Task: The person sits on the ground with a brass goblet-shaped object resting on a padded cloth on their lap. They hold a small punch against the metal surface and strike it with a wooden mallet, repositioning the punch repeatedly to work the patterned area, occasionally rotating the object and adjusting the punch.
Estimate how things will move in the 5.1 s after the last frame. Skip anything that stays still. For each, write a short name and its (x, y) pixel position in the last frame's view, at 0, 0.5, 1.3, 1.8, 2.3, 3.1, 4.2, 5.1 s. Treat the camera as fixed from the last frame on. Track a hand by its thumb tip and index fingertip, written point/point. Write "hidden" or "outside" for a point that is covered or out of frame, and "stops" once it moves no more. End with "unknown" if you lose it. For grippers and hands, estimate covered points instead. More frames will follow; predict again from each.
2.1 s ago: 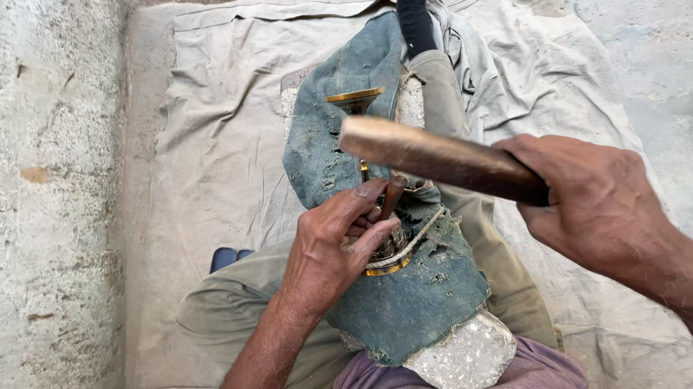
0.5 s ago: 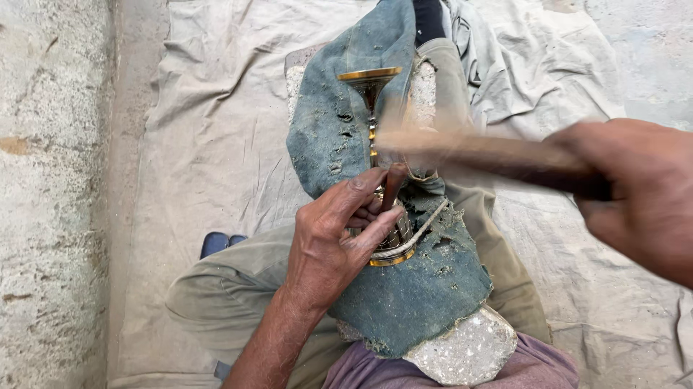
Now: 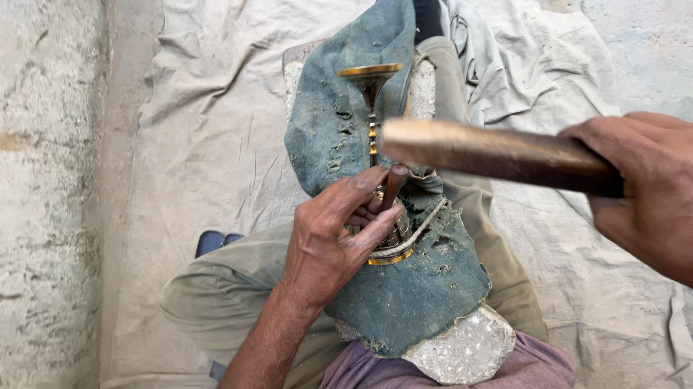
dark wooden mallet stick: (520, 158) (570, 174) (450, 210) (444, 214) (418, 203) (448, 195) (466, 192) (476, 191)
small metal punch: (392, 189) (336, 230) (332, 231) (339, 235) (344, 230) (355, 225) (366, 222) (377, 217)
left hand: (398, 215)/(390, 167) (356, 239)/(318, 202) (359, 234)/(327, 211) (361, 234)/(330, 209) (369, 236)/(340, 209) (379, 232)/(359, 214) (386, 233)/(369, 205) (390, 232)/(376, 208)
right hand: (576, 182)/(559, 145) (536, 234)/(542, 210) (539, 237)/(501, 161) (543, 231)/(480, 156) (523, 222)/(476, 149) (542, 216)/(493, 154) (540, 227)/(506, 157) (532, 221)/(510, 144)

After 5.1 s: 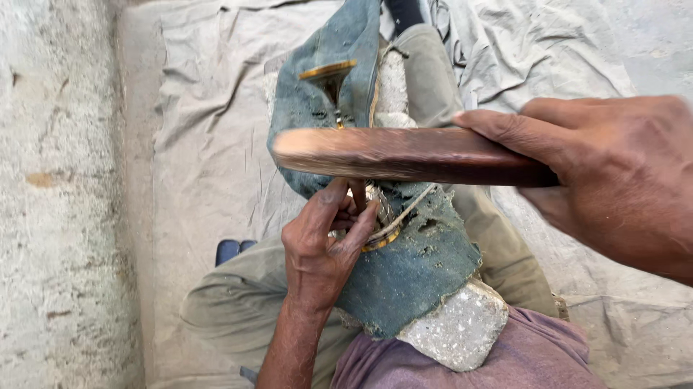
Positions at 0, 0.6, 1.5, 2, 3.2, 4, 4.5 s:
dark wooden mallet stick: (444, 156) (516, 100) (398, 104) (406, 120) (405, 94) (409, 103) (346, 23)
small metal punch: (358, 193) (318, 202) (321, 203) (322, 200) (329, 192) stops
left hand: (374, 206)/(355, 185) (341, 210)/(317, 189) (354, 204)/(332, 201) (354, 201)/(329, 190) (356, 195)/(334, 177) stops
right hand: (502, 178)/(468, 105) (491, 174)/(497, 96) (497, 85)/(433, 58) (489, 98)/(456, 53) (442, 84)/(413, 68) (469, 72)/(458, 63) (446, 94)/(422, 41)

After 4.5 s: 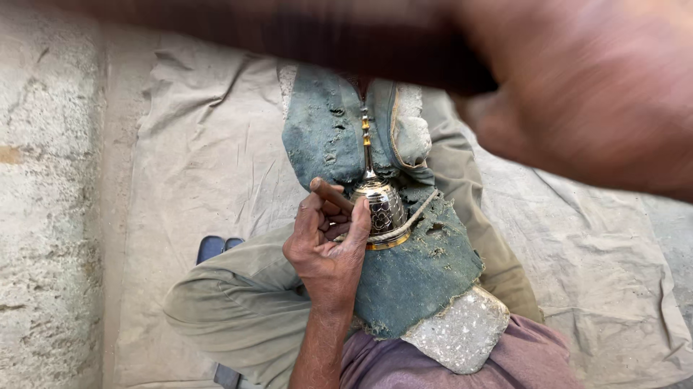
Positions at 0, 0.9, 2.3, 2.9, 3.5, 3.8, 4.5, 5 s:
dark wooden mallet stick: (379, 38) (509, 128) (499, 131) (601, 71) (398, 149) (336, 42) (447, 145) (435, 134)
small metal punch: (336, 198) (379, 181) (381, 191) (326, 193) (337, 213) (334, 207) (336, 213) (336, 207)
left hand: (363, 203)/(343, 189) (389, 209)/(380, 157) (388, 214)/(386, 169) (353, 201)/(332, 185) (365, 210)/(344, 204) (363, 205)/(334, 197) (361, 207)/(335, 195) (365, 202)/(348, 207)
right hand: (468, 116)/(448, 64) (521, 185)/(519, 149) (541, 169)/(523, 132) (540, 144)/(548, 101) (460, 122)/(451, 97) (437, 108)/(397, 53) (537, 140)/(492, 97) (506, 100)/(496, 86)

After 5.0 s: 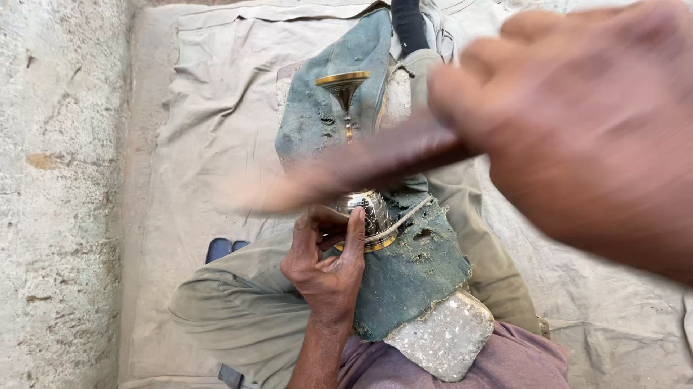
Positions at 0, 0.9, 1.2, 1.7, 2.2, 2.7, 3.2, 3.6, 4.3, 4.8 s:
dark wooden mallet stick: (417, 146) hidden hidden hidden hidden hidden (480, 288) (497, 247) (614, 157) (506, 208)
small metal punch: (331, 215) (353, 256) (321, 234) (339, 262) (335, 256) (356, 263) (331, 249) (346, 224) (375, 203) (383, 212)
left hand: (359, 211)/(343, 216) (340, 270)/(351, 230) (321, 254)/(331, 224) (341, 264)/(345, 239) (337, 260)/(341, 230) (345, 270)/(353, 245) (346, 257)/(336, 239) (360, 234)/(356, 221) (383, 225)/(376, 188) (386, 229)/(382, 185)
right hand: (482, 113)/(474, 100) (401, 244)/(399, 232) (387, 266)/(392, 248) (369, 252)/(380, 211) (373, 241)/(378, 208) (389, 229)/(397, 217) (458, 297)/(453, 234) (518, 282)/(507, 230) (532, 250)/(549, 218) (539, 231)/(539, 195)

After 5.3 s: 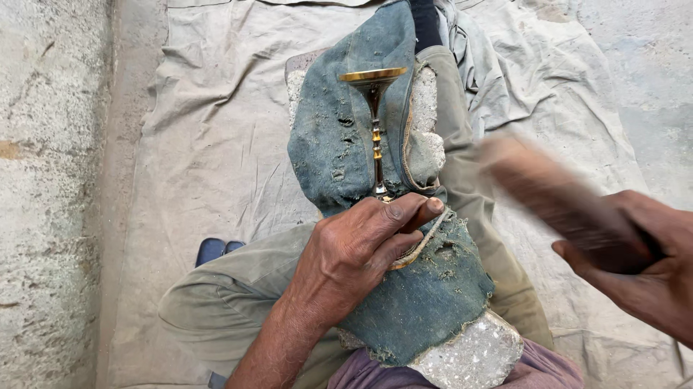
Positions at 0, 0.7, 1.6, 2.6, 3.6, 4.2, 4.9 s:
dark wooden mallet stick: (574, 211) (633, 200) (574, 241) (566, 256) (660, 298) (649, 308) (547, 256)
small metal punch: (420, 216) (430, 219) (437, 222) (439, 230) (445, 233) (449, 237) (206, 190)
left hand: (418, 240)/(426, 199) (422, 246)/(431, 199) (425, 250)/(443, 200) (423, 254)/(452, 212) (429, 258)/(463, 217) (429, 261)/(464, 220) (240, 200)/(203, 181)
right hand: (572, 260)/(584, 230) (573, 261)/(588, 243) (606, 297)/(610, 270) (569, 289)/(590, 270) (579, 289)/(597, 287) (579, 290)/(590, 295) (515, 265)/(518, 252)

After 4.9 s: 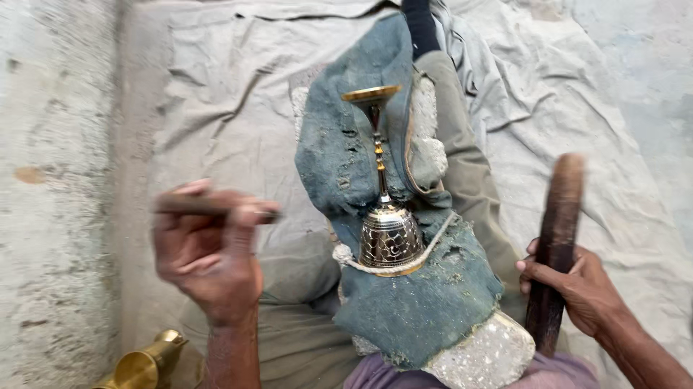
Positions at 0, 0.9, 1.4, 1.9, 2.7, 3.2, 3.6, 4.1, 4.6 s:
dark wooden mallet stick: (554, 254) (498, 256) (503, 259) (586, 172) (473, 137) (462, 138) (483, 103) (615, 208) (566, 219)
small metal punch: (217, 206) (101, 309) (344, 232) (360, 217) (351, 214) (354, 222) (372, 212) (276, 242) (393, 214)
left hand: (249, 214)/(213, 198) (115, 293)/(94, 304) (355, 247)/(335, 211) (380, 235)/(356, 195) (376, 229)/(342, 197) (380, 232)/(343, 206) (391, 233)/(364, 195) (321, 239)/(287, 209) (400, 237)/(389, 196)
right hand: (523, 265)/(526, 251) (481, 256)/(488, 230) (488, 257)/(491, 234) (550, 250)/(554, 188) (543, 148)/(479, 96) (513, 150)/(474, 99) (532, 168)/(492, 125) (556, 234)/(573, 210) (552, 259)/(550, 230)

